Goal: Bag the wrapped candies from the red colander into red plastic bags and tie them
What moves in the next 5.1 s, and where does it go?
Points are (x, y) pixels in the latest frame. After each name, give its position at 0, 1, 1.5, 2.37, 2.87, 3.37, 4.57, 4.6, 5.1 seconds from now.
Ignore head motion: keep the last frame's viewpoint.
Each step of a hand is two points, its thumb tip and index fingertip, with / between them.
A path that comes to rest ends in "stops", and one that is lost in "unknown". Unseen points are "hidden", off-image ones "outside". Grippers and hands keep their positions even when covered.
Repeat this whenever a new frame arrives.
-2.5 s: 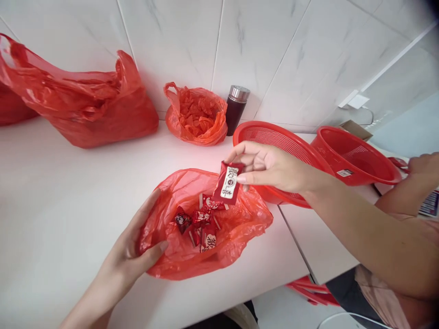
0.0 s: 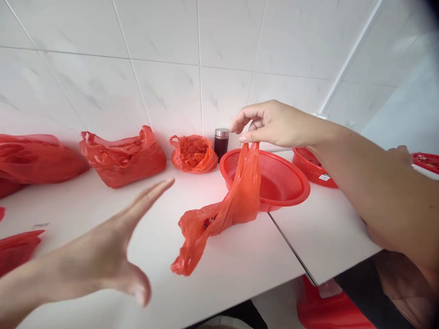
red plastic bag: (223, 212) (193, 227) (184, 210) (174, 229) (182, 236) (188, 214) (189, 213) stops
left hand: (162, 287)/(173, 185) (196, 170)/(205, 188) (182, 193)/(186, 192) (132, 201)/(144, 209) (179, 203)/(179, 212) unknown
right hand: (240, 140)/(231, 135) (179, 174)/(180, 169) (187, 167)/(179, 168) (211, 208)/(213, 216) (190, 225)/(185, 213) (209, 204)/(202, 202) (200, 199)/(204, 197) (199, 202)/(202, 197) (202, 199)/(199, 193)

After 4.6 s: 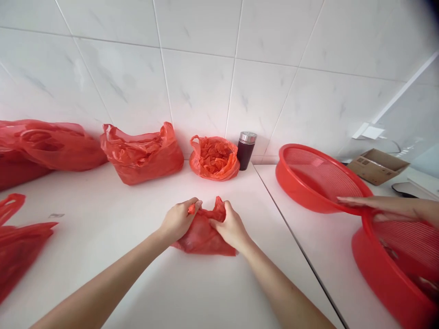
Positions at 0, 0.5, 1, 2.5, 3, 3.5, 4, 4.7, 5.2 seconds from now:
red plastic bag: (204, 232) (204, 225) (202, 226) (206, 228) (206, 230) (203, 233) (197, 234) (134, 248) outside
left hand: (198, 201)/(199, 212) (198, 203)/(192, 206) (198, 196)/(196, 211) (202, 212)/(198, 206) (205, 214)/(201, 208) (195, 193)/(196, 207) (168, 205)/(173, 219) (140, 223)/(128, 233) (73, 260)/(78, 242)
right hand: (215, 217)/(219, 212) (218, 213)/(216, 205) (220, 209)/(221, 204) (217, 207)/(217, 201) (218, 209)/(217, 204) (216, 207)/(214, 211) (240, 189)/(239, 206) (215, 206)/(214, 209) (211, 210)/(212, 213)

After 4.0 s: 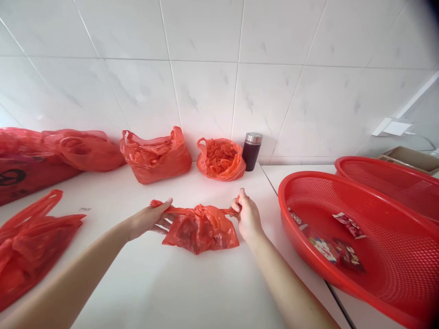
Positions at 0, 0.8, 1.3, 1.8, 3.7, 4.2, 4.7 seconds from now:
red plastic bag: (200, 228) (145, 236) (18, 252) hidden hidden hidden hidden
red plastic bag: hidden hidden hidden hidden hidden (180, 228) (188, 217)
crumpled red plastic bag: hidden hidden hidden hidden (226, 209) (214, 152) (221, 159)
left hand: (175, 201)/(180, 215) (151, 215)/(141, 225) (97, 245)/(101, 231) (99, 237)/(89, 247) unknown
right hand: (243, 188)/(242, 205) (219, 204)/(219, 207) (215, 208)/(217, 211) (218, 160)/(217, 157) (226, 217)/(221, 207) (211, 152)/(211, 145) (220, 159)/(225, 159)

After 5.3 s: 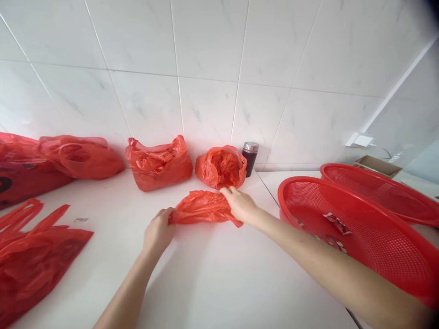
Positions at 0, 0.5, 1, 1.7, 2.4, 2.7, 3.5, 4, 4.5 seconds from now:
red plastic bag: (204, 208) (221, 210) (227, 235) (226, 246) (243, 269) (250, 279) (244, 267) (244, 266) (240, 263)
red candy with white patterned ends: (297, 219) (297, 219) (297, 219) (297, 219) (297, 219) (272, 194) (246, 253) stops
red candy packet with cream and blue print: (266, 205) (266, 205) (266, 205) (266, 205) (266, 205) (266, 205) (266, 205) (262, 184) (226, 249)
left hand: (171, 222)/(178, 216) (198, 221)/(198, 204) unknown
right hand: (235, 207)/(220, 196) (241, 190)/(233, 177) (255, 215)/(237, 203) (262, 261)/(240, 237) (270, 199)/(266, 189) (270, 202)/(266, 196) (255, 189)/(246, 188) (261, 189)/(253, 175) (236, 233)/(223, 218)

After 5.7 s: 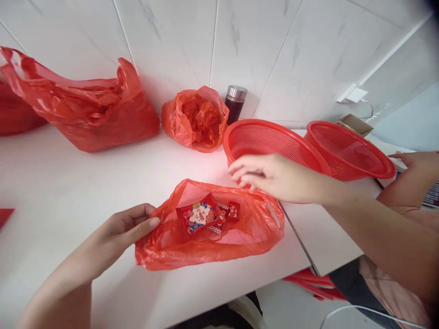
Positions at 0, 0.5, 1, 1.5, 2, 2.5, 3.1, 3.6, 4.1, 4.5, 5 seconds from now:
red plastic bag: (209, 226) (210, 228) (211, 227) (211, 228) (209, 231) (210, 232) (211, 233) (214, 223) (193, 176) (187, 263) (169, 254)
dark maroon candy packet: hidden (258, 177) (233, 179) hidden hidden hidden hidden hidden hidden hidden hidden
red candy packet with white round logo: (288, 187) (288, 187) (288, 187) (288, 187) (283, 183) (253, 179) (232, 220) hidden hidden hidden hidden
right hand: (246, 180)/(229, 175) (259, 186)/(255, 179) (237, 175)/(232, 177) (243, 189)/(235, 185) (282, 187)/(282, 180) (255, 185)/(247, 175) (274, 227)/(278, 215) (344, 96)/(358, 81) (318, 15)/(329, 2) unknown

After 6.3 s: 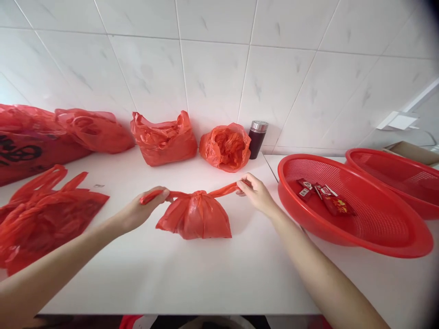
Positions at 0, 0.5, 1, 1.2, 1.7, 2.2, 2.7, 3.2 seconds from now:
red plastic bag: (196, 216) (203, 217) (206, 206) (205, 206) (203, 207) (202, 208) (203, 207) (200, 200)
left hand: (170, 194)/(173, 205) (189, 197)/(189, 199) (188, 194)/(192, 195) (190, 195)/(192, 195) (189, 194)/(191, 195) (189, 194)/(191, 196) (186, 188)/(187, 189) (172, 180)/(175, 184)
right hand: (235, 185)/(237, 189) (218, 193)/(215, 191) (226, 187)/(222, 187) (215, 189)/(213, 179) (208, 200)/(205, 196) (209, 201)/(207, 201) (216, 192)/(215, 183) (224, 182)/(227, 190)

